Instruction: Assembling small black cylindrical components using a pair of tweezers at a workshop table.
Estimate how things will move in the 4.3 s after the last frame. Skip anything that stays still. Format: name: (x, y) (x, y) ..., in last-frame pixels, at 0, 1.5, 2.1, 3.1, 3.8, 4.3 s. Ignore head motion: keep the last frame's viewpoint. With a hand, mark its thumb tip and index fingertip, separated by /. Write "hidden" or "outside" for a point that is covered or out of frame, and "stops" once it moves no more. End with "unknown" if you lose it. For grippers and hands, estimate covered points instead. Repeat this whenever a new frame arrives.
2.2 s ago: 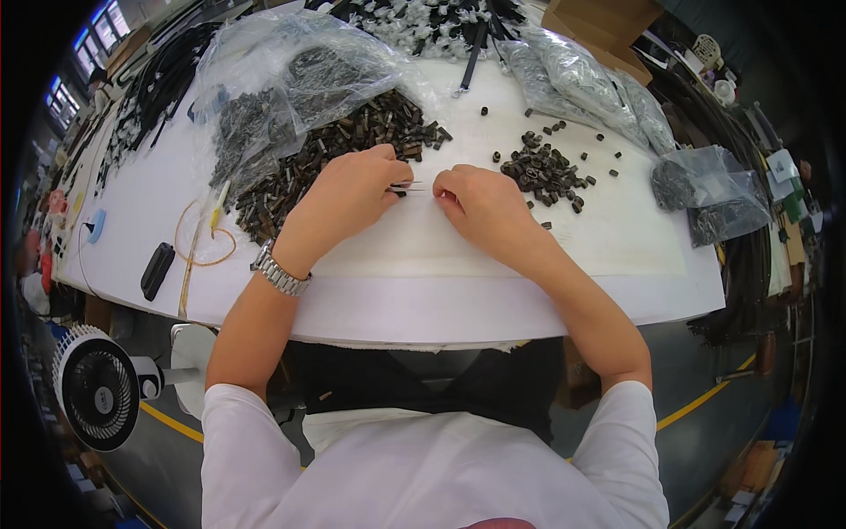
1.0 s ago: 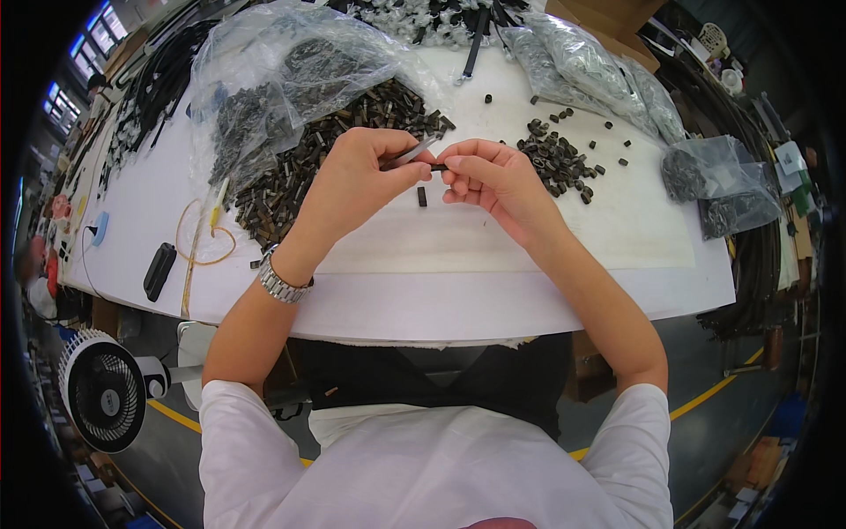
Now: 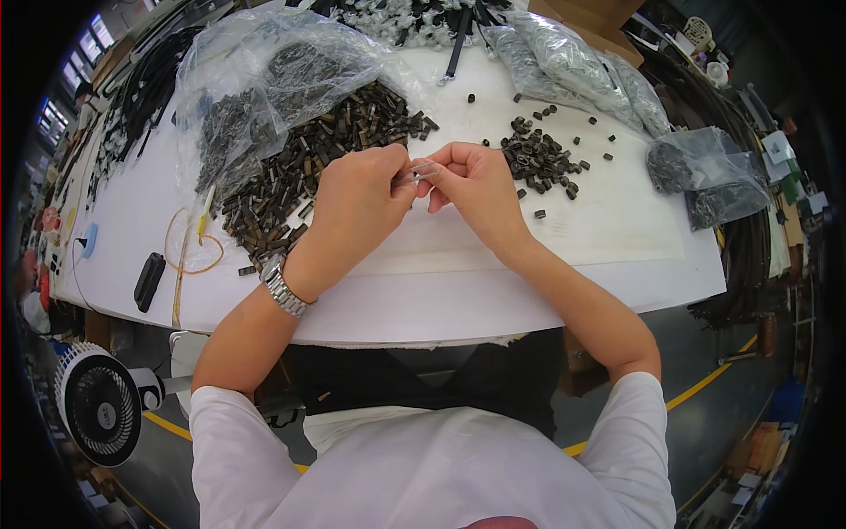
metal tweezers with yellow end: (411, 175) (414, 187) (419, 193) (372, 161) (400, 167) (385, 156)
left hand: (412, 178)/(397, 182) (408, 172)/(409, 169) (410, 183)/(411, 172) (421, 191)/(410, 188) (414, 163)/(404, 164) (409, 167)/(401, 165)
right hand: (421, 163)/(421, 172) (438, 155)/(422, 162) (438, 159)/(425, 165) (429, 185)/(434, 183) (424, 161)/(426, 160) (425, 176)/(421, 165)

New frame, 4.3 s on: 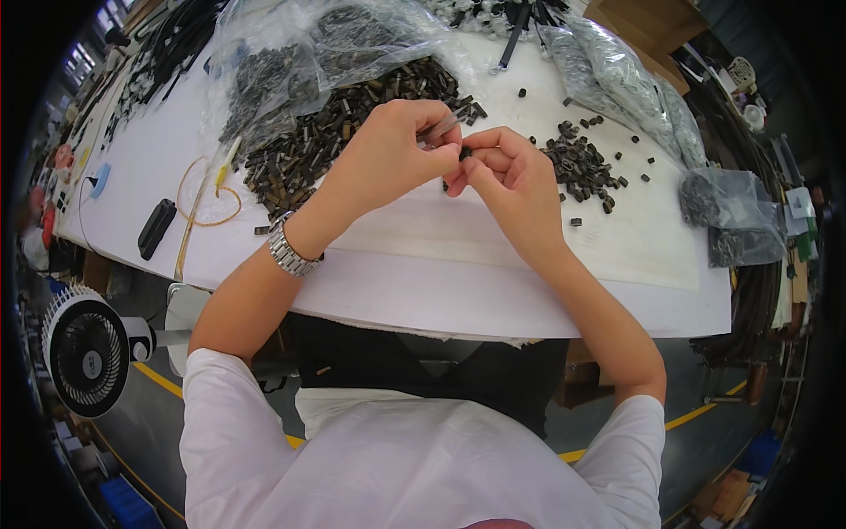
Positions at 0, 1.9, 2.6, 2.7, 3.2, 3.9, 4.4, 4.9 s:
metal tweezers with yellow end: (431, 134) (446, 182) (415, 130) (423, 126) (448, 154) (470, 157) stops
small black loop piece: (465, 153) (479, 170) (471, 148) (478, 145) (493, 140) (483, 153) (483, 145) (483, 151)
left hand: (455, 150)/(446, 146) (465, 171)/(474, 154) (463, 143)/(461, 149) (459, 135)/(457, 133) (461, 162)/(458, 145) (459, 173)/(456, 163) (459, 169)/(460, 158) (451, 161)/(461, 151)
right hand: (469, 162)/(466, 150) (492, 157)/(480, 166) (479, 156)/(474, 149) (485, 154)/(481, 149) (498, 148)/(497, 147) (484, 165)/(496, 160) (484, 157)/(495, 144) (489, 165)/(491, 145)

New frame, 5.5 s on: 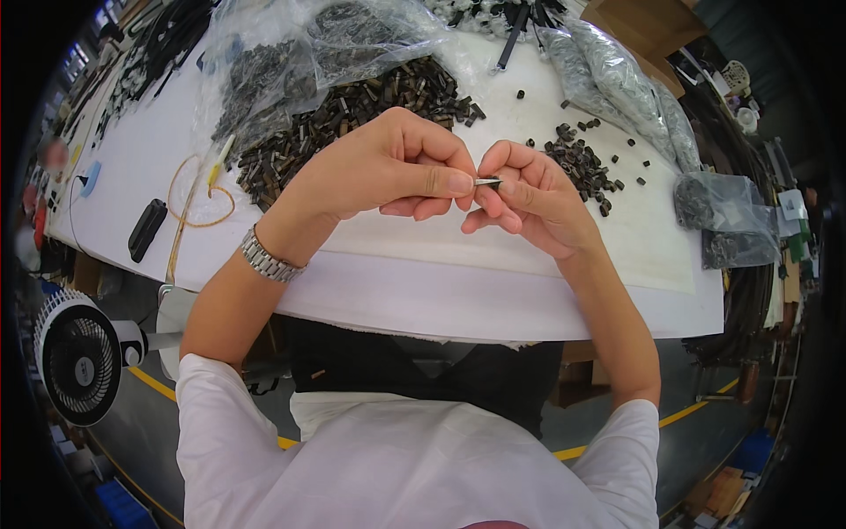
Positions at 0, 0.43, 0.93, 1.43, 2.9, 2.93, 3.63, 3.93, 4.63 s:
metal tweezers with yellow end: (478, 183) (480, 152) (486, 157) (445, 163) (437, 156) (437, 156) (444, 151) (446, 151) (464, 180)
small black loop piece: (494, 184) (493, 148) (500, 149) (499, 161) hidden hidden hidden hidden hidden
small black loop piece: (447, 186) (447, 186) (447, 186) hidden (469, 180) (469, 181) hidden hidden hidden
left hand: (469, 184)/(462, 202) (477, 152)/(472, 178) (475, 161)/(479, 145) (475, 167)/(478, 161) (464, 174)/(454, 182) (465, 174)/(456, 182) (458, 157)/(430, 156) (455, 155)/(435, 153) (458, 167)/(454, 162)
right hand: (502, 176)/(478, 175) (498, 159)/(485, 146) (507, 159)/(500, 130) (507, 166)/(498, 145) (478, 163)/(473, 164) (477, 165)/(473, 165) (464, 152)/(466, 166) (464, 156)/(466, 168) (484, 147)/(465, 156)

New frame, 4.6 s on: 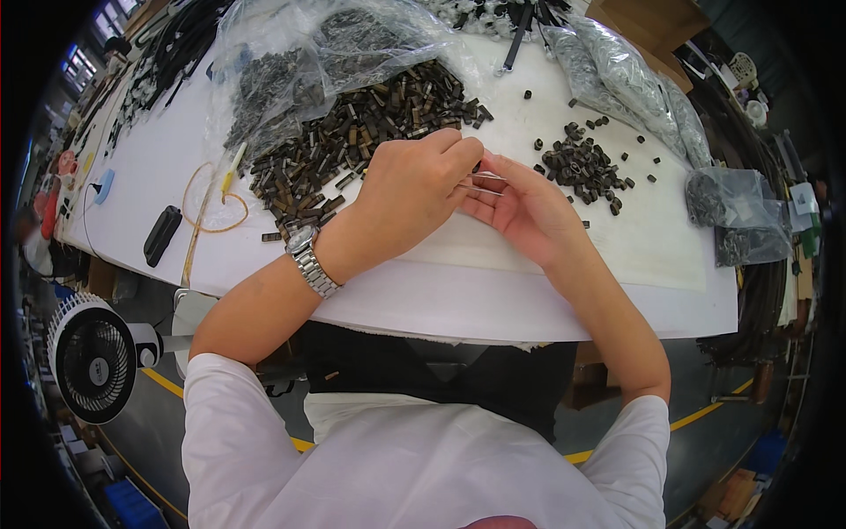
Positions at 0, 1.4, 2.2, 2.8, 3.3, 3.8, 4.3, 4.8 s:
metal tweezers with yellow end: (473, 183) (434, 146) (451, 160) (414, 131) (436, 146) (435, 152) (427, 144) (457, 154)
small black loop piece: hidden (474, 193) (471, 164) (480, 150) (473, 147) (473, 150) (482, 147) (499, 141)
left hand: (467, 170)/(463, 165) (470, 188)/(467, 185) (462, 164)/(454, 161) (465, 147)/(480, 142) (462, 155)/(461, 144) (461, 152)/(465, 141) (459, 152)/(457, 148) (462, 166)/(466, 170)
right hand: (493, 149)/(474, 159) (482, 189)/(478, 189) (476, 170)/(480, 165) (496, 150)/(490, 138) (485, 159)/(481, 145) (479, 158)/(473, 154) (486, 155)/(484, 155) (500, 155)/(503, 151)

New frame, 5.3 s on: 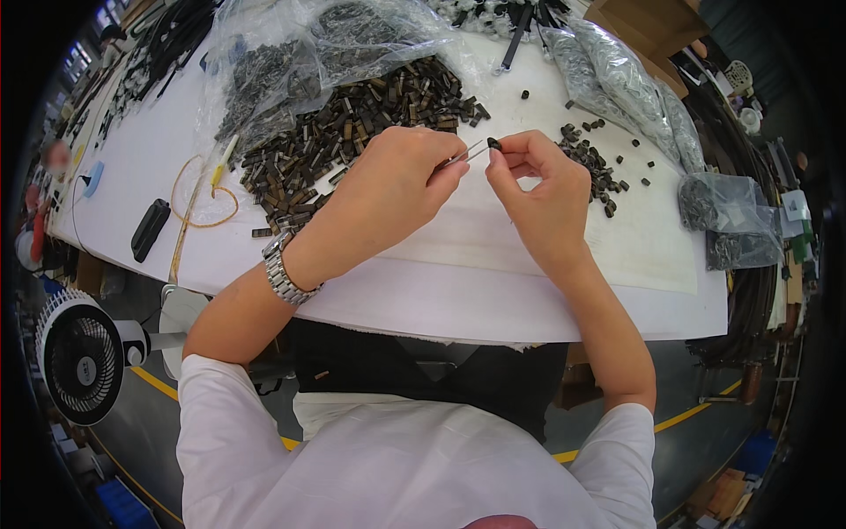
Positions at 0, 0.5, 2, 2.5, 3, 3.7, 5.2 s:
metal tweezers with yellow end: (455, 159) (460, 164) hidden hidden hidden (461, 173) (486, 169)
small black loop piece: (493, 144) (492, 147) (480, 148) (481, 150) (482, 154) (471, 171) (503, 163)
left hand: (465, 161)/(461, 158) (465, 169)/(457, 180) (455, 170)/(461, 150) (447, 170)/(465, 146) (445, 171)/(459, 154) (454, 167)/(447, 168) (477, 171)/(472, 183)
right hand: (494, 158)/(501, 153) (493, 159)/(502, 155) (485, 161)/(489, 157) (480, 161)/(490, 153) (486, 166)/(489, 144) (485, 179)/(472, 170) (522, 171)/(493, 149)

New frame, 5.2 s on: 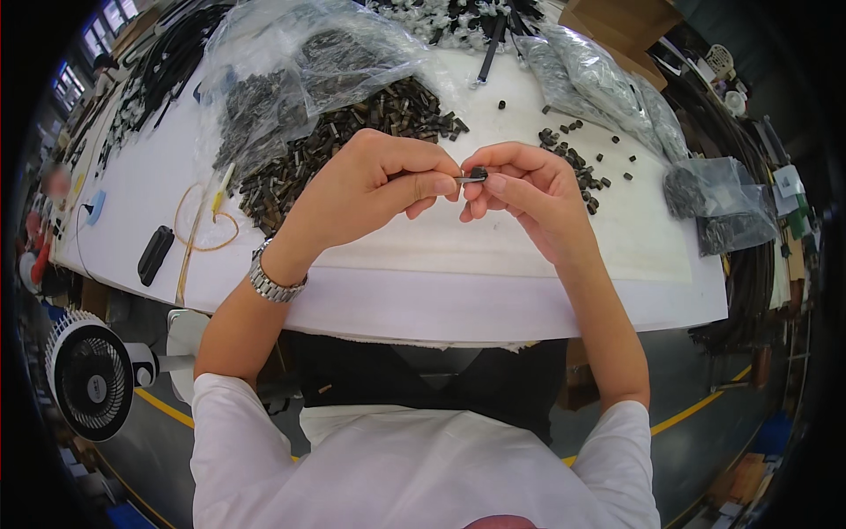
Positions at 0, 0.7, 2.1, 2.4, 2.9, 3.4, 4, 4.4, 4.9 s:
metal tweezers with yellow end: (461, 180) (412, 158) (428, 168) (417, 165) (412, 155) (409, 151) (388, 122) (410, 156) (395, 137)
small black loop piece: (477, 173) (472, 164) (450, 173) (450, 170) (453, 166) (456, 166) (529, 146) hidden hidden
left hand: (453, 183)/(450, 194) (438, 179)/(431, 185) (440, 173)/(436, 169) (439, 168)/(432, 163) (446, 162)/(439, 166) (454, 156)/(451, 165) (426, 132)/(426, 138) (404, 165)/(409, 150) (401, 146)/(403, 140)
right hand: (495, 178)/(467, 161) (484, 172)/(471, 158) (464, 181)/(452, 168) (467, 169)/(452, 162) (468, 167)/(453, 159) (459, 178)/(455, 155) (524, 156)/(523, 143) (465, 167)/(461, 154) (446, 172)/(439, 161)

